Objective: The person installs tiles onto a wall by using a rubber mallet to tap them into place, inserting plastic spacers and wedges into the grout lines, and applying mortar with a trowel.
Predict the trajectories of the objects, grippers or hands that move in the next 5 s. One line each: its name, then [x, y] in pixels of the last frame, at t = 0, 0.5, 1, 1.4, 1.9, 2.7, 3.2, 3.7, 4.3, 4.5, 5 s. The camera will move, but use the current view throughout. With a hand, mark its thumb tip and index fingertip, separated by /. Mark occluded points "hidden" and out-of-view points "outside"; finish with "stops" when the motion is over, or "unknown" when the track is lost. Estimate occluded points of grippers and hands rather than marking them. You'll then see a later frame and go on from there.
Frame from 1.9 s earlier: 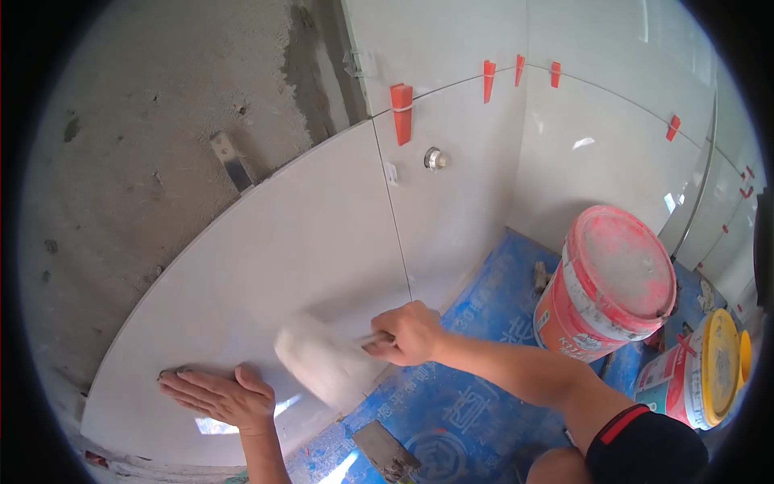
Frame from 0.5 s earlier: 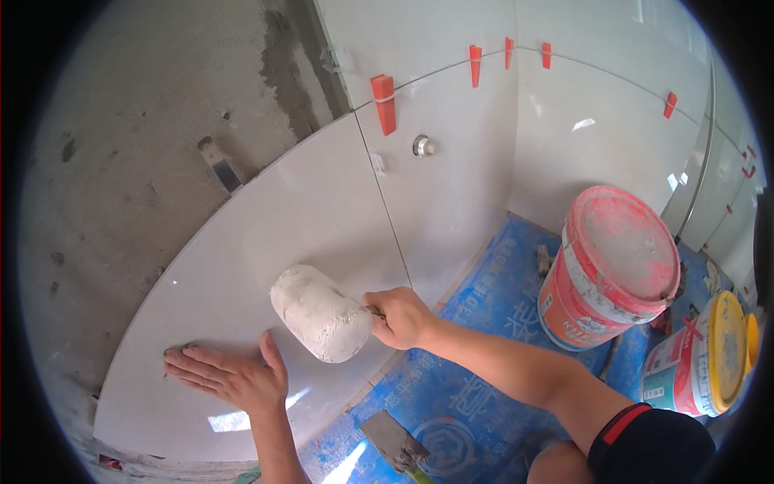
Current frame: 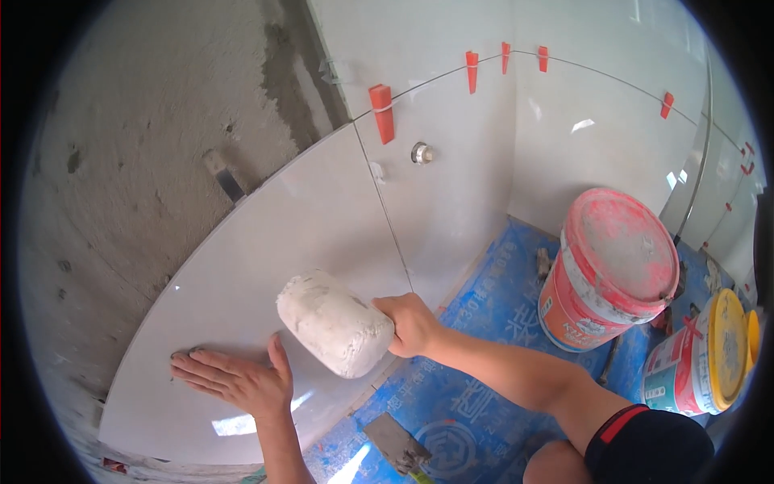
white rubber mallet: [336, 324] [411, 372] [445, 431] [455, 415] [478, 402] [490, 391] [490, 393] [488, 396] [487, 396] [483, 399] [496, 394]
right hand: [367, 323]/[381, 323] [440, 389]/[453, 407] [475, 440]/[486, 455] [481, 428]/[491, 444] [494, 422]/[510, 436] [498, 415]/[514, 426] [498, 415]/[513, 429] [496, 420]/[515, 434] [495, 422]/[515, 437] [492, 427]/[512, 438] [503, 423]/[515, 430]

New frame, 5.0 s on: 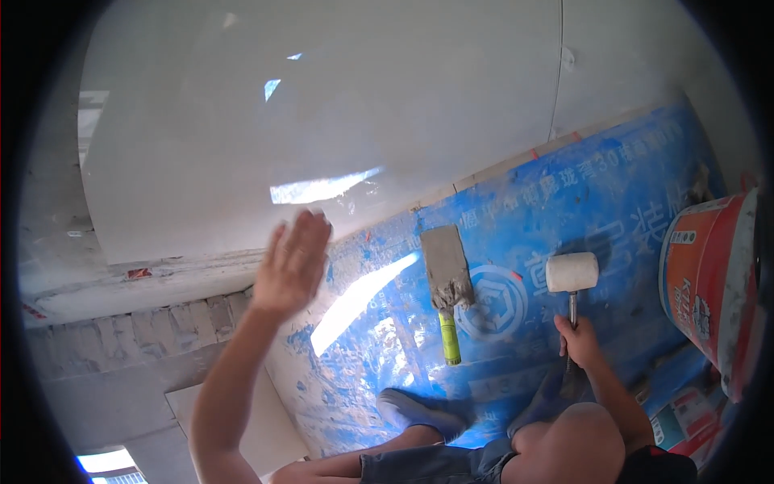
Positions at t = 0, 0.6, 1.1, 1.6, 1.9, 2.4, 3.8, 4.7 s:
trowel with green handle: [449, 283] [449, 283] [449, 283] [449, 283] [449, 283] [449, 283] [380, 270] [350, 281]
small red tile wedge: hidden hidden hidden hidden hidden hidden [350, 239] [322, 276]
left hand: [324, 260]/[326, 224] [343, 275]/[346, 272] [370, 238]/[367, 236] [364, 229]/[366, 235] [357, 235]/[359, 240] [349, 239]/[351, 243] [350, 243]/[351, 241] [321, 280]/[324, 281]
right hand: [557, 317]/[560, 334] [576, 283]/[592, 285] [509, 364]/[521, 360] [512, 367]/[524, 364] [506, 366]/[519, 362] [479, 356]/[505, 347] [367, 297]/[379, 302] [353, 306]/[364, 311]

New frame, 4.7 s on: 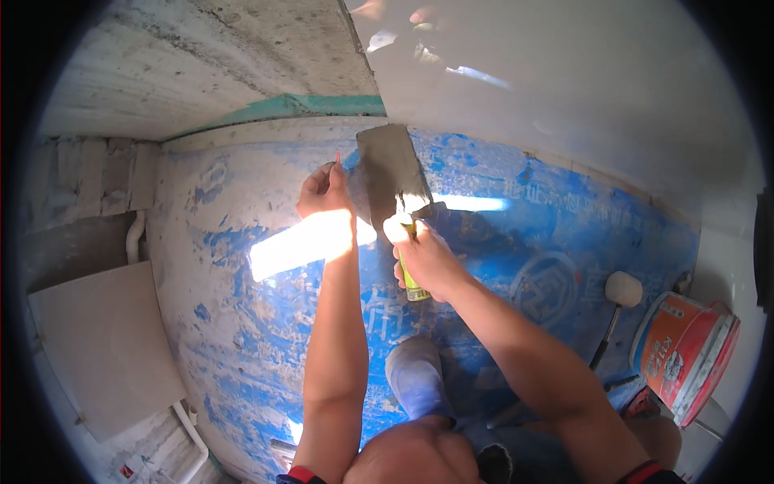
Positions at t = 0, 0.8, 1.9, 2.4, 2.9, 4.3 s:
trowel with green handle: [397, 188] [389, 166] [386, 177] [385, 176] [383, 175] [473, 277]
small red tile wedge: [337, 159] hidden [426, 135] [420, 131] [421, 131] [430, 134]
left hand: [335, 164]/[333, 167] [410, 201]/[404, 196] [389, 242]/[407, 255] [390, 241]/[408, 257] [389, 242]/[406, 255] [448, 340]/[446, 322]
right hand: [392, 228]/[397, 241] [442, 153]/[438, 165] [427, 141]/[436, 141] [420, 136]/[430, 138] [425, 137]/[433, 141] [523, 329]/[524, 324]

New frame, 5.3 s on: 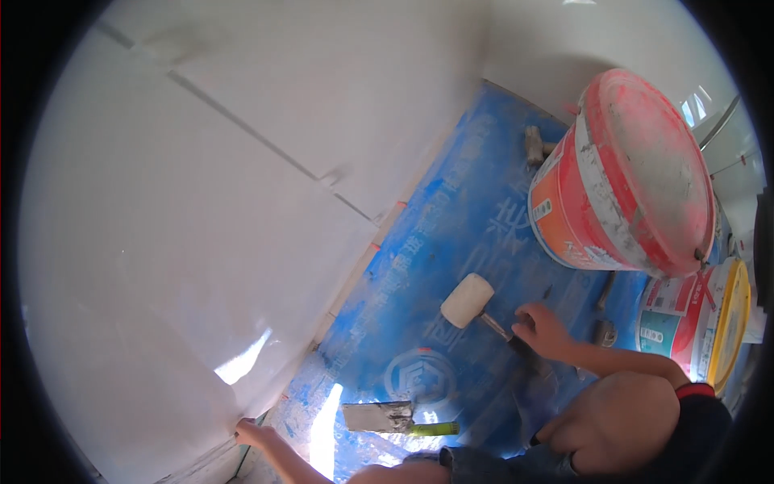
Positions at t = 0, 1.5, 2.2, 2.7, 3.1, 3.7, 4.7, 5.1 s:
white rubber mallet: [470, 304] [477, 301] [470, 321] stops
trowel with green handle: [392, 419] [392, 419] [391, 419] [384, 404] [399, 314] [379, 316] [387, 309] [386, 310]
left hand: [243, 417]/[240, 418] [258, 441]/[227, 443] [390, 413]/[400, 415] [344, 441]/[338, 439] [374, 385]/[365, 368] [380, 369]/[408, 369] [406, 355]/[422, 358] [401, 357]/[414, 358]
right hand: [515, 330]/[520, 318] [499, 342]/[512, 328] [454, 370]/[459, 351] [423, 425]/[435, 421] [408, 359]/[418, 361] [391, 317]/[405, 318] [380, 241]/[386, 241] [380, 240]/[386, 240]

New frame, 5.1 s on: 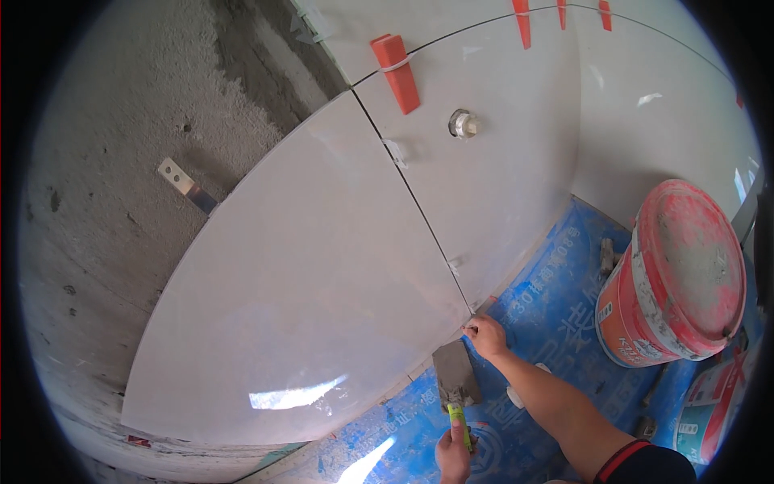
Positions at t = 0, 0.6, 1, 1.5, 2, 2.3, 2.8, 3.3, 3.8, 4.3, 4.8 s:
white rubber mallet: [515, 397] [515, 397] [515, 397] [515, 397] [515, 397] [515, 397] [515, 397] [515, 397] [539, 382] [477, 400] [389, 462]
trowel with green handle: [457, 384] [456, 387] [461, 412] stops
left hand: [456, 428]/[467, 432] [455, 429]/[463, 439] [468, 457]/[464, 469] [352, 455]/[350, 454] [289, 453]/[282, 452] [275, 446]/[262, 447] [262, 440]/[246, 435] [261, 438]/[251, 434] [253, 453]/[239, 458] [219, 429]/[223, 442] [224, 427]/[238, 427]
right hand: [464, 328]/[469, 328] [475, 321]/[480, 321] [468, 312]/[472, 309] [457, 296]/[466, 290] [452, 274]/[459, 273] [423, 216]/[449, 204] [394, 162]/[413, 162] [471, 225]/[486, 228] [555, 420]/[565, 409] [517, 424]/[534, 418] [430, 439]/[442, 424]

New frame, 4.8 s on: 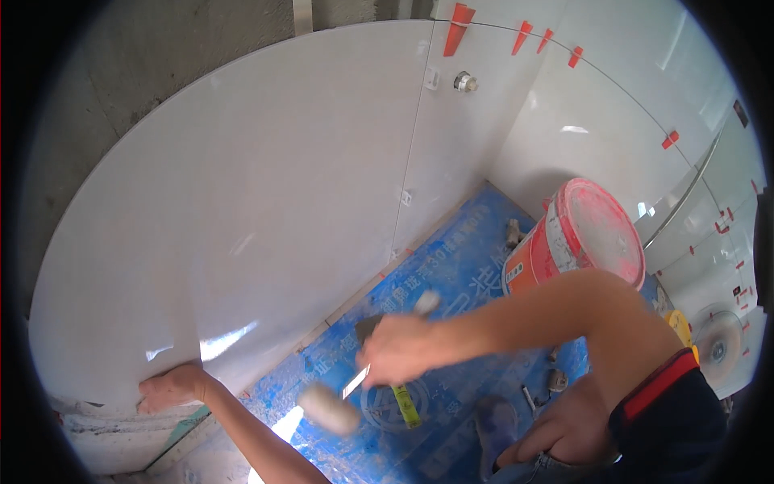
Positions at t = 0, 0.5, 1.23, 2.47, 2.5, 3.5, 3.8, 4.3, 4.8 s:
white rubber mallet: [333, 407] [353, 284] [441, 346] [439, 160] [441, 164] [464, 356] [458, 361] [458, 364] [456, 357]
left hand: [137, 384]/[150, 385] [136, 384]/[143, 403] [218, 200]/[123, 238] [227, 186]/[130, 219] [226, 185]/[129, 218] [357, 274]/[373, 239] [360, 267]/[378, 237] [350, 231]/[367, 180] [348, 227]/[358, 169]
right hand: [375, 374]/[383, 358] [414, 292]/[427, 270] [448, 275]/[449, 232] [474, 193]/[494, 153] [470, 190]/[495, 156] [492, 385]/[500, 390] [488, 389]/[495, 391] [480, 386]/[487, 383] [472, 383]/[483, 381]

